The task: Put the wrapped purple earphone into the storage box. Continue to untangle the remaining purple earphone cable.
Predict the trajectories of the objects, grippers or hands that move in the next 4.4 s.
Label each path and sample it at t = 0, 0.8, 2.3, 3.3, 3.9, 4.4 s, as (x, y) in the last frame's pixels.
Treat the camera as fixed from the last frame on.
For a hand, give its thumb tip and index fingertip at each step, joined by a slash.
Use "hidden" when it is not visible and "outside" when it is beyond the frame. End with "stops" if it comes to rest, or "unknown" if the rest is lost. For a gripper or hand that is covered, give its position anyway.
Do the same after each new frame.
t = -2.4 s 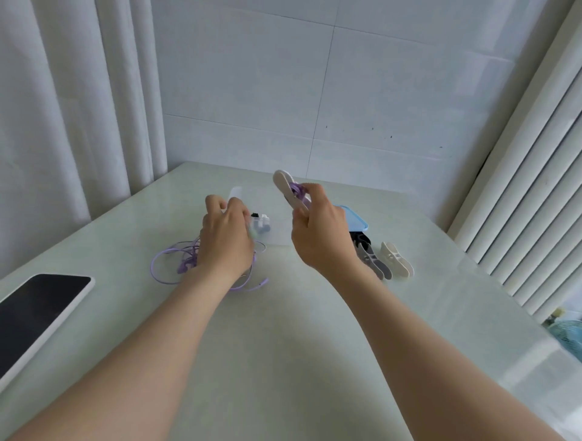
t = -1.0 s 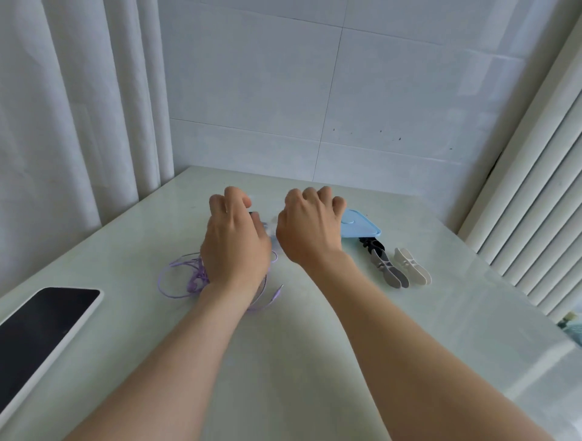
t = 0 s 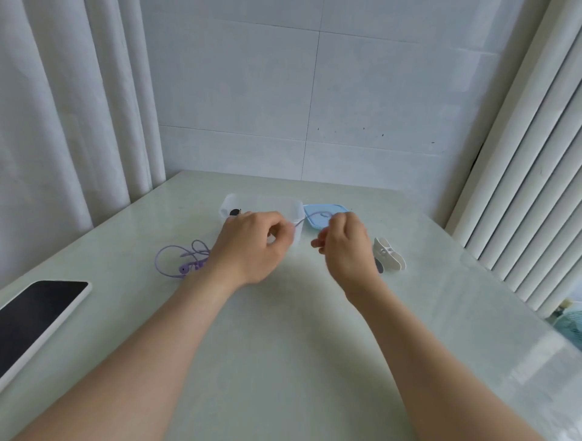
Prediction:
loose purple earphone with inline remote: (298, 222) (277, 255) (280, 246) (295, 236) (298, 244) (304, 254)
tangled purple earphone: (188, 262) (266, 249) (273, 240) (286, 231) (291, 240) (293, 251)
left hand: (292, 227)/(288, 240) (287, 262)/(273, 248) (259, 212)/(271, 223) (280, 223)/(280, 206) (282, 225)/(274, 218) (291, 243)/(280, 261)
right hand: (342, 222)/(330, 232) (337, 278)/(340, 271) (310, 262)/(285, 253) (306, 231)/(294, 229) (315, 227)/(307, 215) (318, 240)/(311, 230)

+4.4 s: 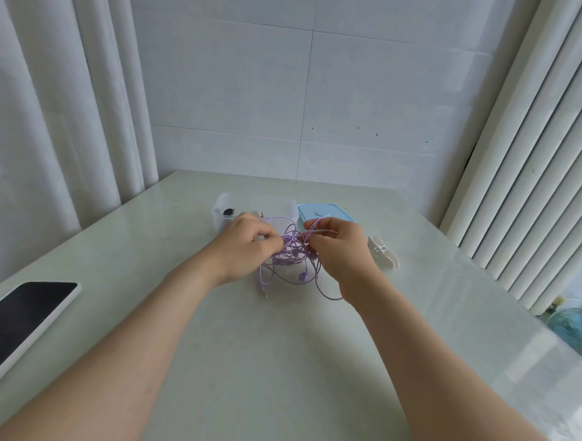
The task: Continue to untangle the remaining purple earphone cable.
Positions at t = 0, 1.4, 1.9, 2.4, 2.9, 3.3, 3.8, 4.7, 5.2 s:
loose purple earphone with inline remote: (296, 253) (294, 242) (290, 245) (292, 246) (286, 257) (285, 258) (298, 255) (280, 244) (279, 263)
tangled purple earphone: (286, 250) (281, 240) (281, 241) (283, 245) (272, 251) (277, 254) (287, 254) (264, 255) (270, 263)
left hand: (284, 243)/(272, 260) (266, 215)/(276, 215) (271, 215)/(282, 212) (275, 225)/(280, 219) (255, 220)/(270, 221) (282, 218)/(285, 215) (252, 183)/(247, 188) (245, 250)/(253, 218) (250, 227)/(275, 206)
right hand: (311, 239)/(304, 229) (311, 222)/(317, 196) (306, 230)/(298, 215) (303, 223)/(296, 215) (331, 217)/(325, 242) (286, 218)/(283, 216) (321, 231)/(324, 253) (318, 208)/(325, 211) (331, 209)/(330, 190)

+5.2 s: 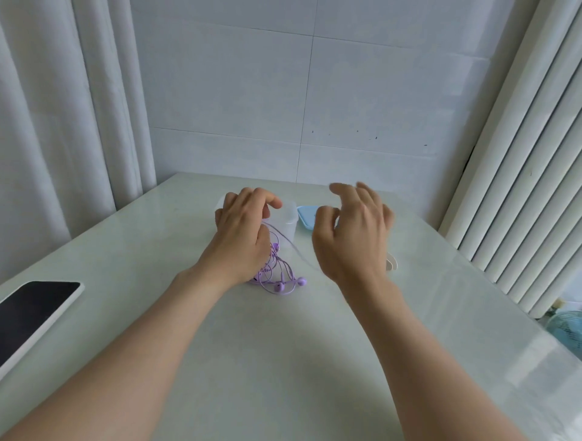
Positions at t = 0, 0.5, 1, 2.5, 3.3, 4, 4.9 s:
loose purple earphone with inline remote: (278, 264) (281, 263) (286, 256) (296, 228) (283, 259) (292, 265) (294, 266)
tangled purple earphone: (270, 264) (272, 265) (272, 265) (269, 232) (268, 253) (277, 262) (277, 262)
left hand: (250, 228)/(275, 207) (280, 229)/(283, 209) (277, 240)/(274, 246) (240, 232)/(243, 217) (236, 217)/(250, 232) (254, 253)/(275, 251) (260, 268)/(291, 226)
right hand: (330, 210)/(329, 192) (298, 228)/(283, 226) (353, 256)/(348, 253) (372, 203)/(357, 200) (300, 260)/(294, 260) (310, 258)/(312, 257) (301, 257)/(295, 257)

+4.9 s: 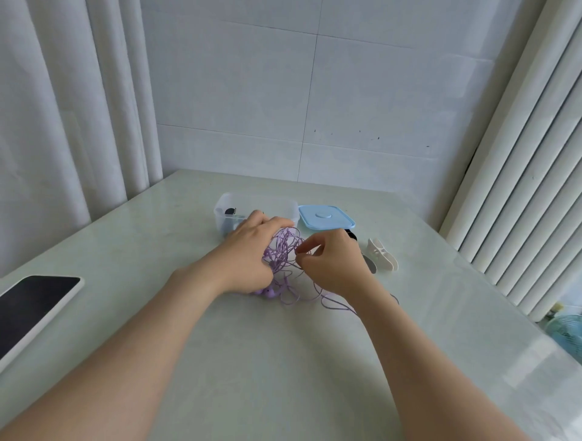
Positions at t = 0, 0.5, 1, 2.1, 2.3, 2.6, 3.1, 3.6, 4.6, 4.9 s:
loose purple earphone with inline remote: (295, 266) (302, 275) (300, 283) (294, 275) (299, 272) (301, 250) (312, 261) (297, 267) (289, 261) (293, 256)
tangled purple earphone: (277, 261) (275, 271) (269, 281) (263, 270) (261, 271) (256, 268) (256, 269) (260, 274) (255, 277) (253, 277)
left hand: (261, 266)/(293, 225) (281, 260)/(287, 248) (301, 249)/(281, 263) (258, 235)/(279, 234) (264, 237)/(282, 239) (248, 227)/(269, 228) (264, 219)/(269, 237) (276, 231)/(289, 234) (284, 222)/(275, 236) (281, 219)/(272, 232)
right hand: (303, 256)/(297, 256) (322, 253)/(311, 248) (307, 258)/(305, 268) (287, 229)/(284, 243) (316, 220)/(301, 237) (368, 202)/(345, 193) (355, 222)/(335, 210) (300, 221)/(292, 227) (293, 224)/(286, 241) (311, 209)/(303, 217)

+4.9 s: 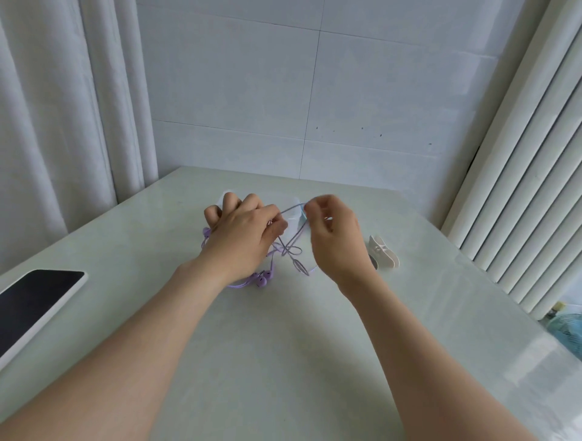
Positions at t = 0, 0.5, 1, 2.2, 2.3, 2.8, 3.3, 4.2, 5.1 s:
loose purple earphone with inline remote: (294, 252) (315, 243) (304, 272) (318, 260) (325, 253) (336, 261) (324, 273) (305, 261) (305, 258)
tangled purple earphone: (255, 273) (252, 272) (254, 254) (244, 249) (245, 247) (265, 252) (267, 268) (267, 250) (271, 253)
left hand: (283, 216)/(273, 228) (255, 221)/(266, 229) (245, 202)/(254, 205) (232, 195)/(230, 193) (237, 198)/(236, 196) (282, 213)/(267, 234) (296, 279)/(274, 254) (263, 215)/(267, 223) (291, 233)/(289, 226)
right hand: (313, 205)/(305, 214) (368, 192)/(360, 199) (365, 258)/(362, 253) (326, 215)/(311, 222) (341, 208)/(329, 208) (384, 205)/(375, 199) (322, 221)/(318, 218) (303, 229)/(301, 231) (308, 218)/(309, 225)

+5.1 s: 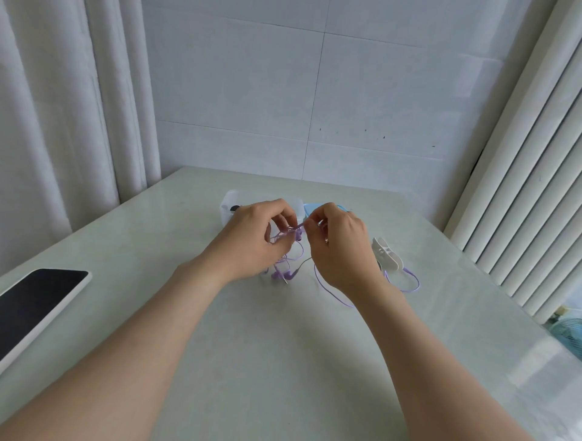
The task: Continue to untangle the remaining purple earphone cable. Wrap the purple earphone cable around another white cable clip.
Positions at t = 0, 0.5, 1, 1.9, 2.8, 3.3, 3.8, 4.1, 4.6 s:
loose purple earphone with inline remote: (309, 260) (305, 264) (313, 266) (314, 256) (334, 276) (339, 270) (356, 290) (347, 299) (341, 305)
tangled purple earphone: (276, 255) (276, 255) (279, 255) (277, 252) (249, 242) (272, 258) (242, 251) stops
left hand: (295, 235)/(293, 228) (280, 229)/(286, 225) (290, 241)/(296, 229) (298, 228)/(294, 225) (220, 195)/(224, 188) (277, 243)/(253, 244) (280, 249)/(271, 265) (314, 251)/(325, 257) (364, 230)/(381, 233)
right hand: (313, 220)/(313, 227) (301, 234)/(295, 240) (316, 230)/(315, 232) (301, 223)/(303, 239) (330, 247)/(323, 255) (358, 229)/(333, 216) (376, 217)/(359, 229) (416, 258)/(401, 255) (417, 267)/(420, 272)

